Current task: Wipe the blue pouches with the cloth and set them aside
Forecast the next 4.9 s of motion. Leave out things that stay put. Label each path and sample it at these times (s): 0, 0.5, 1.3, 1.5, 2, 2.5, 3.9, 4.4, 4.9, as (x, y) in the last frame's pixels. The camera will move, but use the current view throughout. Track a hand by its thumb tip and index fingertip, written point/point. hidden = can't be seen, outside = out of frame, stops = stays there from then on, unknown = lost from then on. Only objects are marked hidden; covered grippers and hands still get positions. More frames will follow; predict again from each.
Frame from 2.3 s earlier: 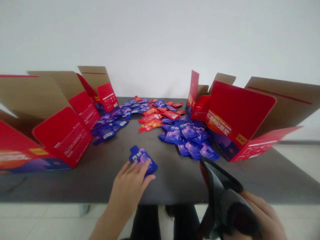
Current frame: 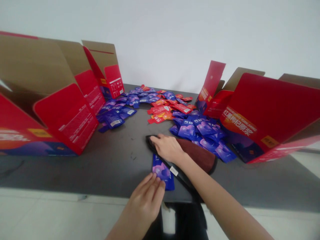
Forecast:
brown and gray cloth: (193, 162) (196, 177) (200, 175) (191, 157) (194, 162) (196, 172) (197, 165) (199, 172) (198, 171)
blue pouch: (163, 173) (162, 173) (162, 172) (163, 168) (165, 169) (164, 170) (168, 171) stops
left hand: (156, 193)/(164, 184) (151, 191)/(159, 184) (157, 192)/(164, 184) (156, 189)/(163, 183) (158, 188)/(165, 182) (158, 188)/(163, 186) (162, 185)/(168, 181) stops
right hand: (154, 143)/(153, 143) (150, 173)/(149, 162) (156, 160)/(156, 160) (156, 137)/(157, 138) (152, 148)/(152, 148) (152, 166)/(153, 166) (154, 152)/(154, 152) (156, 163)/(156, 163) (157, 155)/(157, 156)

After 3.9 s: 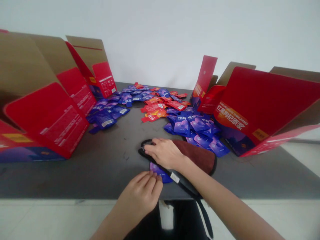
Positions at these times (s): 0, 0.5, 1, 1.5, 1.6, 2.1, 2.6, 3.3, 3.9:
brown and gray cloth: (190, 162) (192, 170) (190, 169) (184, 152) (184, 159) (187, 156) (187, 155) (189, 168) (188, 158)
blue pouch: (161, 170) (161, 169) (162, 167) (163, 166) (163, 167) (163, 166) (163, 167) (156, 163) (159, 167)
left hand: (155, 186)/(161, 180) (154, 184)/(160, 182) (155, 184)/(160, 183) (156, 181)/(163, 179) (155, 182)/(162, 180) (155, 182)/(162, 182) (157, 181)/(163, 179) (143, 179)/(152, 170) (154, 181)/(159, 176)
right hand: (147, 152)/(148, 151) (148, 163)/(149, 163) (149, 155)/(150, 156) (150, 132)/(151, 133) (151, 143)/(152, 144) (154, 134)/(155, 135) (150, 139)/(151, 139) (177, 141)/(174, 146) (150, 140)/(150, 140)

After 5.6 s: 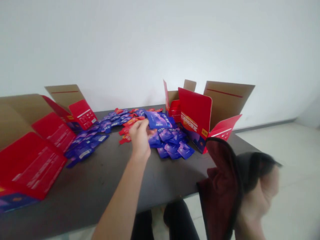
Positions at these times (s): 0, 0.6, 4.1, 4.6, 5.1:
brown and gray cloth: (227, 187) (234, 193) hidden hidden (158, 188)
blue pouch: (158, 120) (167, 134) (151, 154) stops
blue pouch: hidden hidden (142, 106) (119, 168) (122, 182)
left hand: (147, 119)/(150, 124) (174, 137)/(177, 129) (142, 100)/(139, 101) (118, 147)/(119, 149) (117, 184)/(118, 171)
right hand: (243, 162)/(234, 165) (252, 183)/(246, 183) unknown

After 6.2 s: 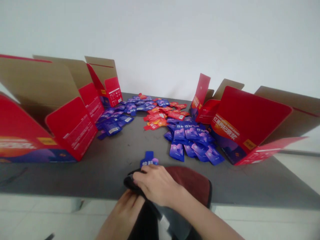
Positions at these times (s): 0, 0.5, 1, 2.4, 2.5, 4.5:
brown and gray cloth: (180, 195) (172, 181) (180, 172) (178, 175) (180, 181) hidden
blue pouch: (149, 167) (146, 187) (150, 180) (154, 181) hidden (178, 134)
left hand: (133, 205)/(146, 197) (135, 198)/(147, 191) (137, 199)/(147, 193) (146, 191)/(153, 189) (146, 189)/(152, 192) (135, 127)/(131, 128)
right hand: (137, 183)/(136, 182) (139, 160)/(139, 160) (145, 159)/(142, 157) (148, 151)/(146, 150) (147, 167)/(140, 165) unknown

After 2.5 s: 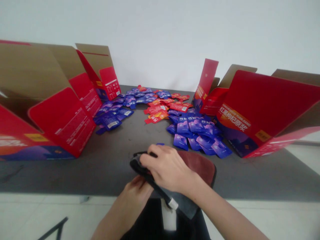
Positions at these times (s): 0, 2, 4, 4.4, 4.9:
brown and gray cloth: (186, 177) hidden (243, 202) (216, 188) (188, 186)
blue pouch: hidden hidden (149, 144) (158, 161) (154, 161)
left hand: (148, 186)/(155, 188) (134, 121)/(130, 122) (164, 151)/(156, 143) (160, 179)/(165, 169) (141, 207)/(154, 191)

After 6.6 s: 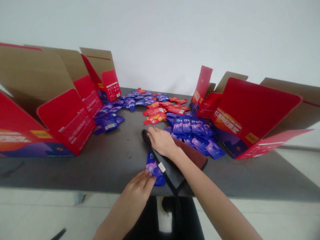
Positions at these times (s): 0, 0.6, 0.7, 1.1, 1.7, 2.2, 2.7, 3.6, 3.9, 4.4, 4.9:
brown and gray cloth: (180, 162) (182, 161) (178, 167) (184, 165) (188, 172) (189, 177) (184, 167) (191, 177) (186, 160) (195, 177) (171, 153)
blue pouch: (155, 169) (157, 168) (156, 170) (157, 170) (158, 172) (160, 153) (161, 168) (160, 151) (162, 166) (161, 151) (154, 157)
left hand: (142, 185)/(157, 177) (145, 184)/(157, 177) (145, 185)/(157, 179) (149, 186)/(158, 178) (150, 185)/(159, 179) (156, 184)/(162, 180) (156, 182)/(163, 176) (154, 184)/(161, 182) (157, 181)/(164, 176) (155, 182)/(163, 179) (149, 164)/(150, 163)
right hand: (150, 136)/(149, 136) (150, 138)/(150, 138) (150, 143)/(149, 144) (150, 147)/(148, 147) (151, 155)/(148, 155) (153, 160)/(152, 161) (152, 142)/(151, 144) (156, 160)/(150, 160) (154, 140)/(151, 140) (159, 158)/(153, 157) (174, 127)/(166, 128)

